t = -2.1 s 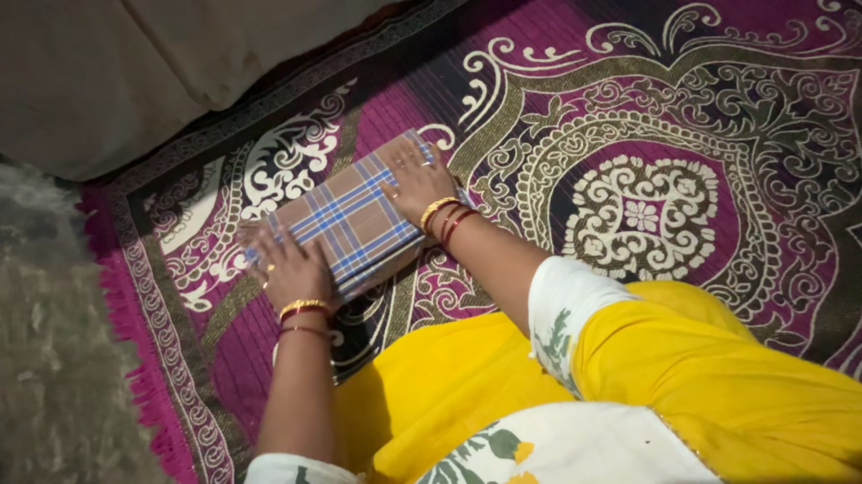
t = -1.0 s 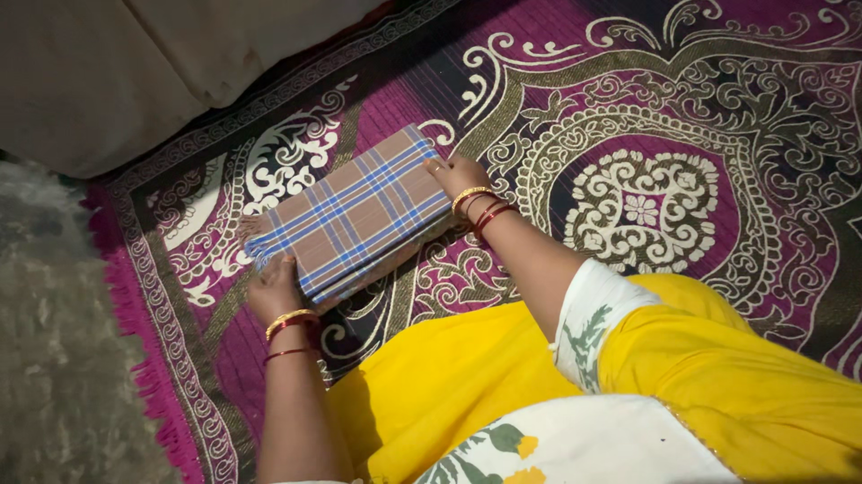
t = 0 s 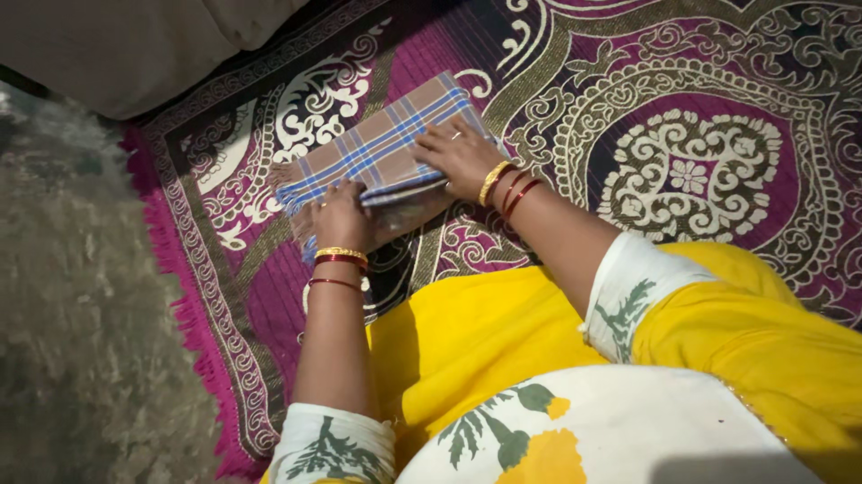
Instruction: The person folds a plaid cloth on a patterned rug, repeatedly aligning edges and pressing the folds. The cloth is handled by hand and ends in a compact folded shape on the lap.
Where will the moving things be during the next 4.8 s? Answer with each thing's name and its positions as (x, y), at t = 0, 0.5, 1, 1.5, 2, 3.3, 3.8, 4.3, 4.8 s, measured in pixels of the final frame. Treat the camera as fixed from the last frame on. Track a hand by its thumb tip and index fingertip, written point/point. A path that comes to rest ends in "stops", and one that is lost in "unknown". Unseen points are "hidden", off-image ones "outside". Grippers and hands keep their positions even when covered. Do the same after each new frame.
left hand: (366, 207)/(363, 185) (346, 194)/(339, 177) (353, 221)/(355, 194) (346, 233)/(338, 223) (354, 246)/(338, 224) (385, 211)/(381, 206) (383, 194)/(376, 183) (394, 197)/(383, 191) (401, 203)/(399, 192)
right hand: (448, 172)/(410, 148) (456, 166)/(424, 135) (466, 140)/(450, 127) (476, 146)/(481, 136) (472, 130)/(472, 125) (483, 158)/(479, 125) (390, 192)/(370, 156) (399, 201)/(378, 175) (429, 178)/(444, 178)

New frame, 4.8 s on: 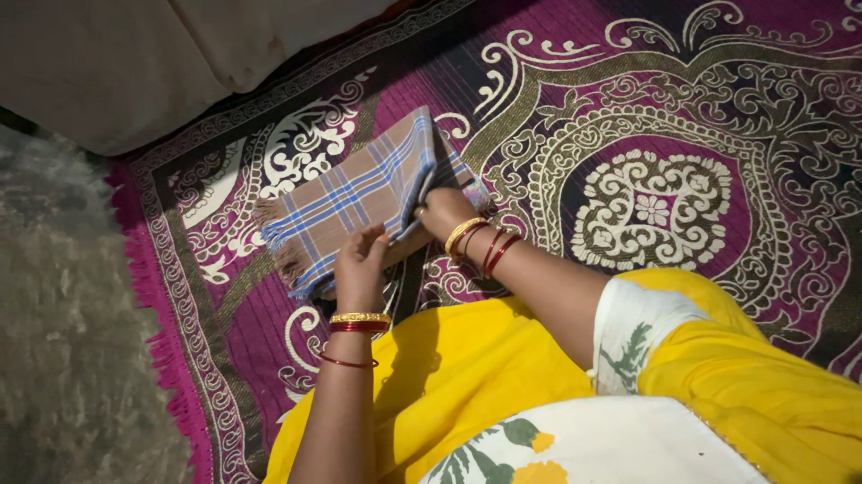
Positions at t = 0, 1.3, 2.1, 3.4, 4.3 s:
brown and blue plaid cloth: (364, 199) (357, 193) (345, 192) (337, 208) (319, 208)
left hand: (384, 238)/(381, 227) (195, 233)/(205, 229) (273, 228)/(238, 186) (419, 255)/(376, 191) (369, 219)/(348, 190)
right hand: (411, 212)/(425, 212) (466, 86)/(466, 64) (381, 219)/(361, 159) (387, 206)/(400, 188) (378, 181)/(371, 171)

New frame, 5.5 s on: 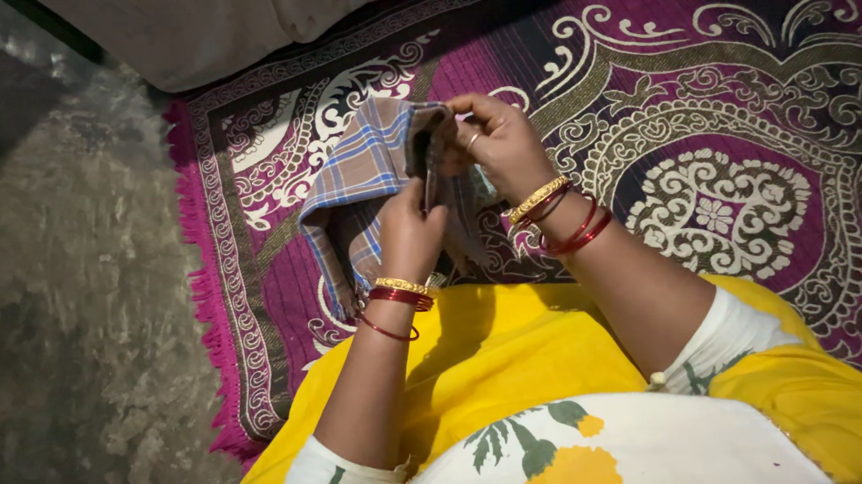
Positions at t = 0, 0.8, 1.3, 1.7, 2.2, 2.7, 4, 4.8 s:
brown and blue plaid cloth: (377, 175) (373, 148) (378, 148) (374, 158) (371, 154) (367, 157) (367, 155) (399, 137)
left hand: (440, 202)/(419, 174) (321, 155)/(321, 149) (359, 161)/(351, 171) (415, 174)/(420, 176) (417, 181)/(428, 184) (403, 175)/(420, 179) (390, 173)/(411, 172) (363, 185)/(351, 174)
right hand: (450, 125)/(438, 116) (436, 196)/(418, 150) (417, 172)/(414, 164) (424, 175)/(405, 151) (421, 171)/(404, 157) (421, 174)/(406, 158) (421, 185)/(411, 162) (482, 69)/(476, 69)

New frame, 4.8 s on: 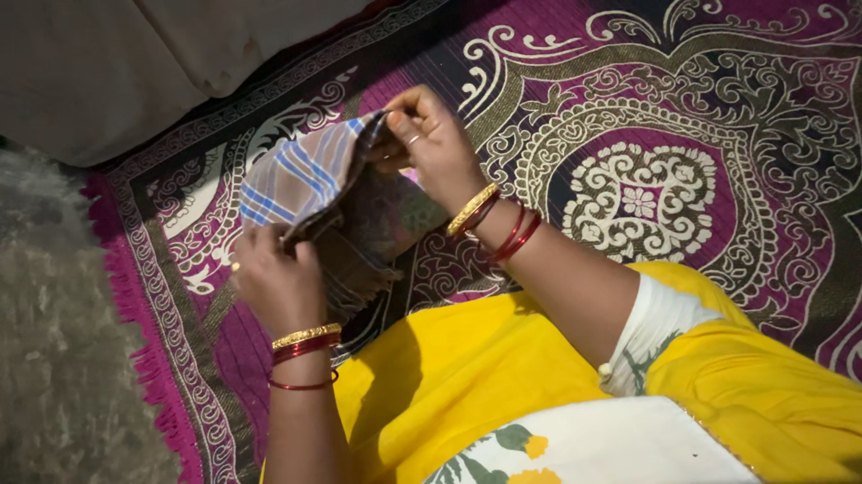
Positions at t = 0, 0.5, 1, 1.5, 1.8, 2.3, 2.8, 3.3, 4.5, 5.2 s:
brown and blue plaid cloth: (323, 188) (338, 186) (294, 218) (295, 218) (313, 208) (338, 212) (352, 221) (351, 220) (356, 212) (380, 224)
left hand: (297, 238)/(283, 230) (276, 255)/(266, 250) (352, 216)/(348, 202) (357, 220)/(351, 211) (329, 216)/(339, 213) (85, 294)/(105, 293) (306, 257)/(289, 230) (357, 249)/(347, 248) (250, 250)/(243, 239) (320, 266)/(285, 233)
right hand: (389, 115)/(384, 115) (466, 60)/(459, 59) (368, 193)/(350, 189) (364, 205)/(350, 199) (341, 218)/(341, 197) (521, 52)/(521, 36) (404, 202)/(395, 173) (411, 213)/(408, 176) (434, 127)/(417, 123) (390, 216)/(384, 171)

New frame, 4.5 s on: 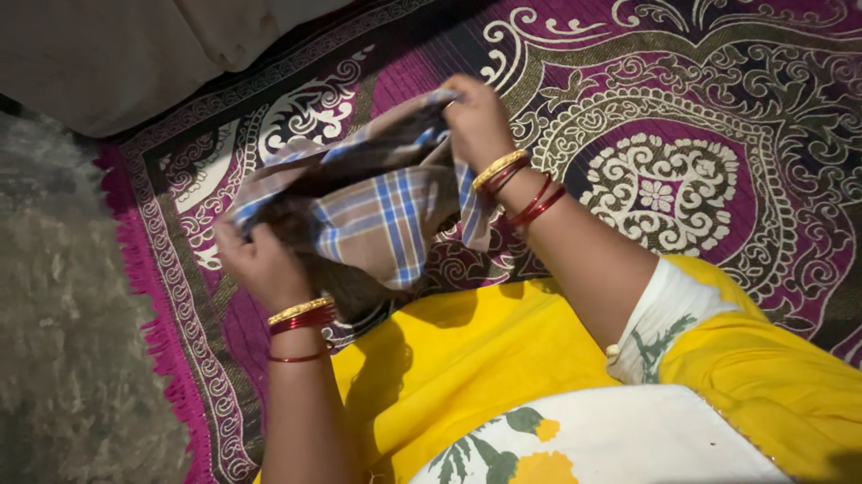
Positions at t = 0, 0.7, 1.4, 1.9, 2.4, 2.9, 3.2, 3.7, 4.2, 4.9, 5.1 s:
brown and blue plaid cloth: (370, 195) (394, 209) (366, 204) (398, 198) (403, 198) (405, 201) (404, 201) (392, 197) (406, 160) (403, 211) (411, 208)
left hand: (263, 228)/(257, 217) (332, 248)/(299, 213) (179, 235)/(197, 235) (311, 242)/(298, 244) (288, 217)/(286, 205) (353, 230)/(341, 209) (282, 195)/(330, 207) (197, 215)/(225, 207) (348, 190)/(371, 207) (345, 207)/(352, 193) (342, 193)/(350, 212)
right hand: (454, 111)/(437, 107) (404, 201)/(401, 155) (460, 97)/(459, 104) (427, 156)/(431, 129) (434, 169)/(421, 152) (422, 207)/(406, 175) (416, 177)/(383, 137) (437, 154)/(425, 140) (364, 179)/(365, 162) (386, 165)/(378, 151) (386, 159)/(378, 157)

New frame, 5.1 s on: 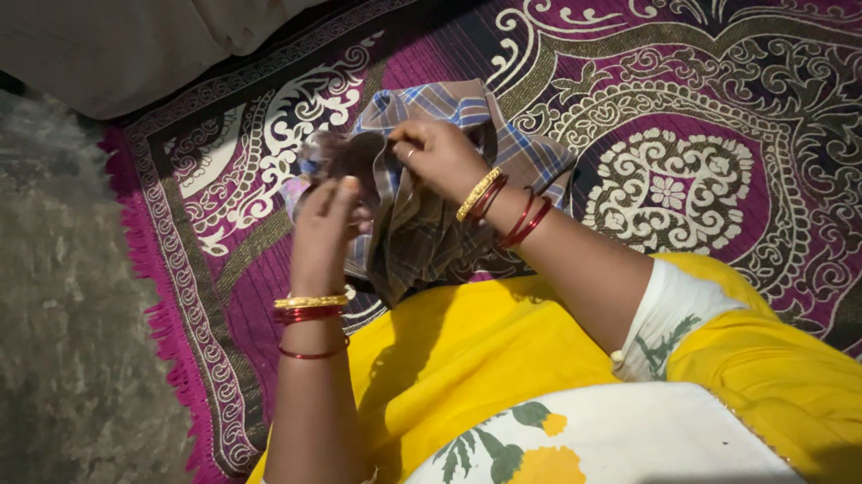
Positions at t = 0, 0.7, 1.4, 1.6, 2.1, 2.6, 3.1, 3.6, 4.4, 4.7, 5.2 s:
brown and blue plaid cloth: (418, 199) (399, 176) (395, 196) (399, 196) (416, 213) (401, 175) (424, 151) (405, 197) (426, 143) (415, 183) (431, 144)
left hand: (348, 183)/(356, 202) (189, 215)/(102, 236) (354, 191)/(366, 197) (370, 192)/(384, 190) (371, 209)/(349, 180) (284, 195)/(285, 184) (349, 208)/(345, 196) (356, 229)/(348, 234) (362, 208)/(358, 201) (356, 226)/(354, 226) (350, 200)/(351, 184)
right hand: (393, 149)/(385, 148) (482, 59)/(468, 71) (400, 136)/(390, 126) (385, 166)/(367, 101) (361, 180)/(369, 159) (495, 20)/(492, 12) (361, 220)/(345, 197) (434, 89)/(429, 66) (380, 204)/(379, 186) (442, 87)/(448, 89) (376, 219)/(362, 213)

